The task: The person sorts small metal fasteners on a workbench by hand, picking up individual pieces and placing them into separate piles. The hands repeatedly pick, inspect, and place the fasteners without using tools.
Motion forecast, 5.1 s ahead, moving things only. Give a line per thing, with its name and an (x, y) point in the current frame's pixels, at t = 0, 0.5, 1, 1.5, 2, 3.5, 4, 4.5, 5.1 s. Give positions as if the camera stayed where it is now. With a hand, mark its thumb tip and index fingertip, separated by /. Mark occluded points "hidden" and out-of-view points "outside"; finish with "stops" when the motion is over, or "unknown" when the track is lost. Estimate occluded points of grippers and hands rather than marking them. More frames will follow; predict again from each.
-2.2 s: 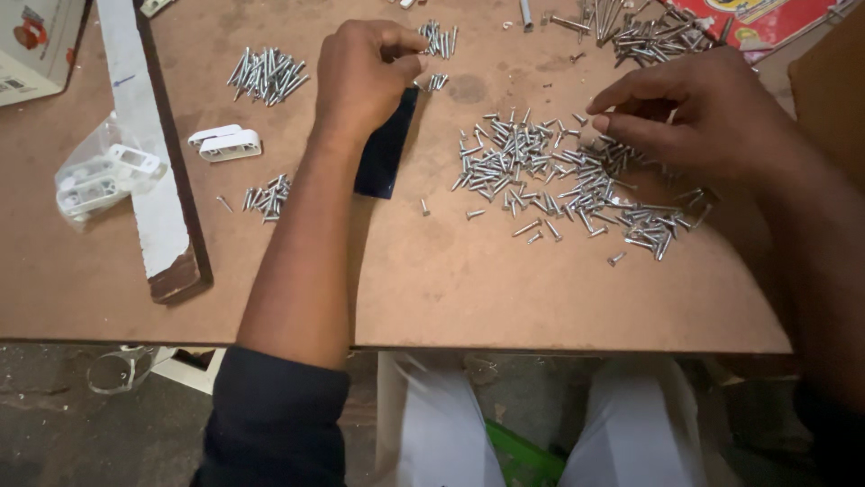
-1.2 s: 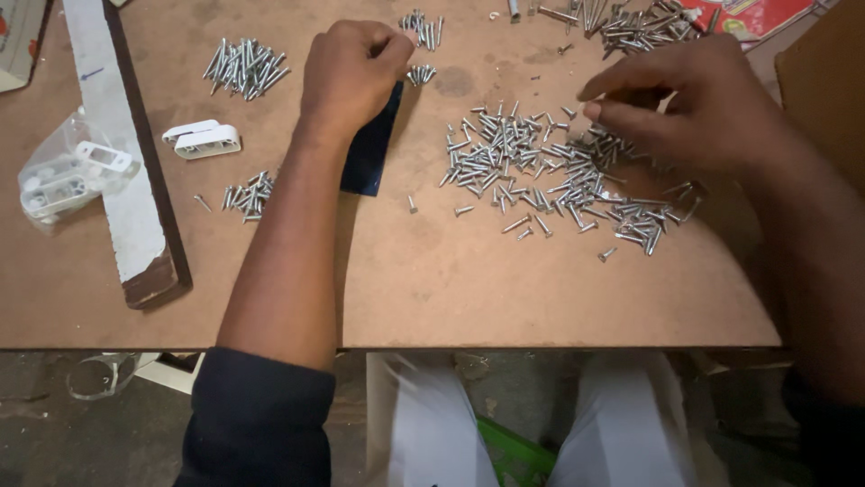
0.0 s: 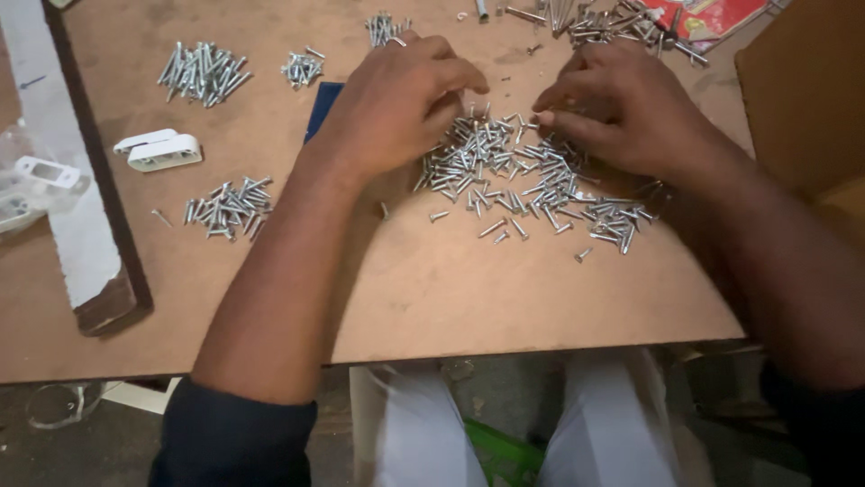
small silver screw: (531, 124) (542, 117) (539, 115) (544, 89) (561, 78) (546, 105) (464, 88) (396, 74) hidden
left hand: (453, 105)/(477, 89) (522, 140)/(511, 121) (519, 133)/(507, 123) (518, 133)/(508, 124) (526, 83)/(518, 81) (539, 115)/(539, 100) (418, 24)/(411, 4) (383, 71)/(380, 56) (396, 80)/(388, 66)
right hand: (549, 127)/(544, 109) (554, 116)/(552, 97) (555, 122)/(555, 107) (561, 90)/(557, 89) (579, 78)/(572, 71) (556, 107)/(559, 96) (563, 100)/(567, 79) (568, 103)/(568, 81) (571, 99)/(573, 87)

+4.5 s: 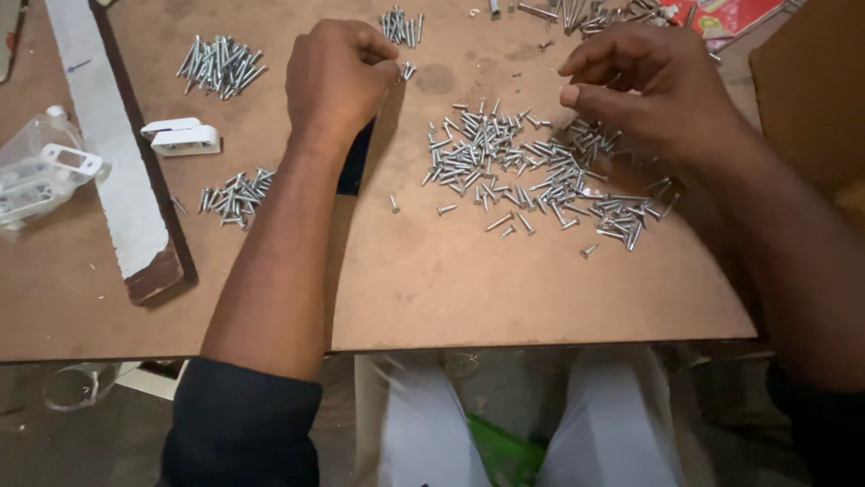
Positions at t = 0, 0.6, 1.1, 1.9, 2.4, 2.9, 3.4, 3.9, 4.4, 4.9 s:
small silver screw: hidden hidden hidden (538, 121) (563, 82) (561, 98) (559, 113) (556, 109) (527, 119) (524, 112)
left hand: (391, 65)/(389, 51) (404, 75)/(396, 61) (440, 140)/(438, 118) (441, 85)/(430, 89) (449, 77)/(447, 83) (439, 75)/(459, 66) (419, 92)/(421, 75) (446, 91)/(457, 81) (514, 127)/(523, 109) (501, 110)/(500, 96)
right hand: (572, 99)/(572, 77) (575, 95)/(578, 84) (576, 93)/(578, 82) (552, 127)/(552, 114) (581, 85)/(579, 78) (580, 97)/(563, 81) (574, 113)/(573, 102) (575, 113)/(570, 96) (549, 127)/(555, 101) (545, 118)/(565, 85)

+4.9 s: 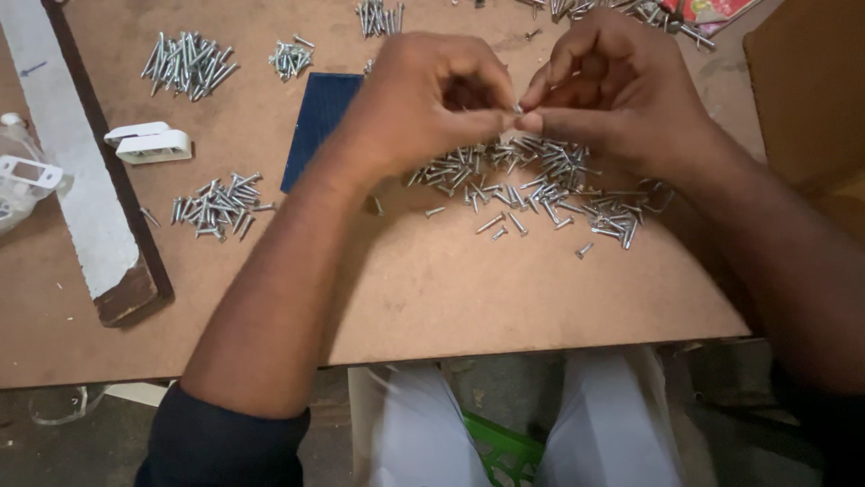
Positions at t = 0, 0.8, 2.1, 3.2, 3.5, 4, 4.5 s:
small silver screw: (518, 110) (379, 67) hidden hidden hidden hidden hidden
silver flat-head screw: hidden hidden hidden (556, 142) (562, 144) (568, 101) (650, 82)
left hand: (494, 107)/(492, 93) (369, 51)/(368, 38) (490, 128)/(501, 94) (487, 107)/(509, 106) (487, 106)/(506, 102) (491, 116)/(500, 99) (499, 133)/(504, 102)
right hand: (540, 116)/(561, 80) (575, 65)/(581, 51) (574, 155)/(562, 136) (573, 152)/(573, 135) (579, 152)/(581, 134) (592, 95)/(593, 88) (669, 3)/(650, 42)

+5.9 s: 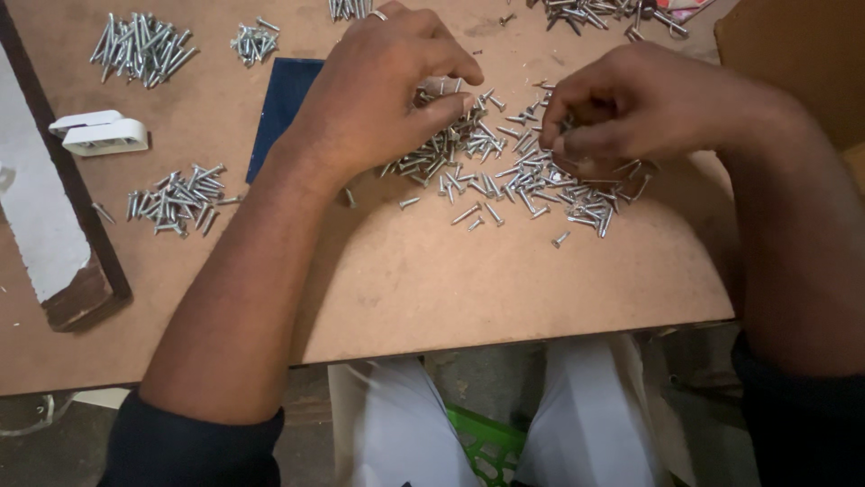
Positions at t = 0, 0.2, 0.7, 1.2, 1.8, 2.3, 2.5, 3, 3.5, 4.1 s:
small silver screw: hidden hidden hidden (547, 149) (541, 131) (525, 99) (443, 76) (258, 24) hidden hidden
left hand: (466, 104)/(468, 78) (467, 106)/(468, 80) (468, 108)/(470, 81) (469, 108)/(475, 77) (475, 113)/(479, 79) (505, 107)/(507, 86) (435, 44)/(424, 27) (238, 8)/(235, 6) outside (509, 69)/(528, 50)
right hand: (562, 154)/(558, 147) (577, 161)/(565, 147) (567, 168)/(566, 159) (568, 164)/(570, 156) (562, 138)/(558, 132) (537, 104)/(532, 97) (549, 56)/(560, 55) (601, 13)/(607, 11) outside outside

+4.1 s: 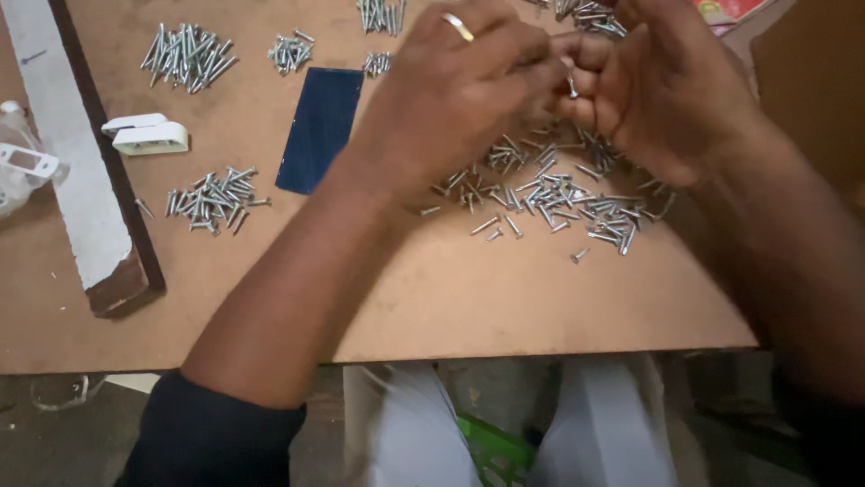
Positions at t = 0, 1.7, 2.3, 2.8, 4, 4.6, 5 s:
slim silver screw: (422, 139) (422, 139) (422, 139) (422, 139) (417, 144) (510, 115) (534, 92)
right hand: outside outside outside/(581, 26) outside/(585, 44) outside/(565, 39) (530, 134)/(535, 104) (548, 100)/(555, 92)

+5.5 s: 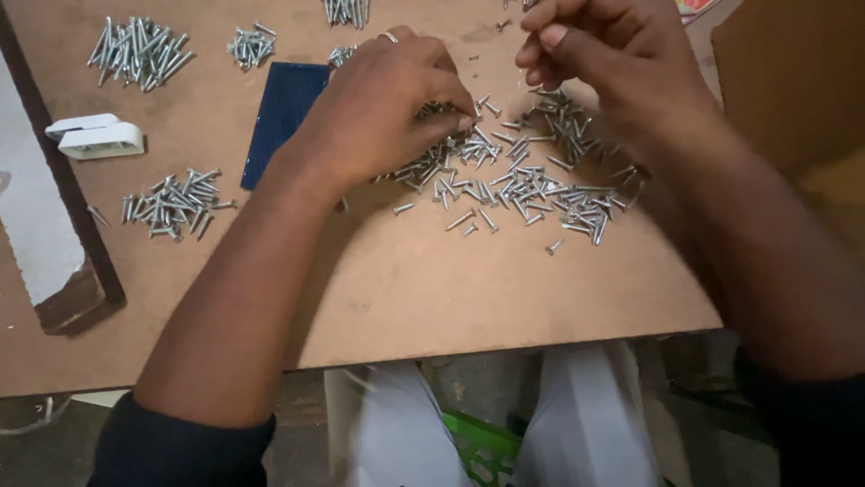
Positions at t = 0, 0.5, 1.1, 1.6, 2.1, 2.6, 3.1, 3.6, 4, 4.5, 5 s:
slim silver screw: (537, 39) (540, 57) (508, 97) (514, 87) (530, 61) (544, 47) (556, 35) (531, 55) (522, 82) hidden hidden
small silver screw: (474, 122) (478, 86) (489, 95) hidden hidden hidden hidden hidden hidden hidden hidden
left hand: (463, 129)/(466, 111) (476, 91)/(472, 84) (478, 105)/(477, 92) (413, 31)/(412, 14) outside (365, 61)/(349, 44) (368, 33)/(372, 25) (446, 46)/(467, 25) (502, 97)/(502, 79) (339, 3)/outside (322, 54)/(324, 42)
right hand: (551, 31)/(533, 27) (554, 42)/(542, 37) (526, 91)/(523, 81) (531, 83)/(519, 70) (550, 65)/(550, 58) (564, 55)/(544, 54) (558, 37)/(545, 17) (529, 59)/(535, 44) (532, 85)/(538, 74) (524, 77)/(534, 55) (572, 11)/outside

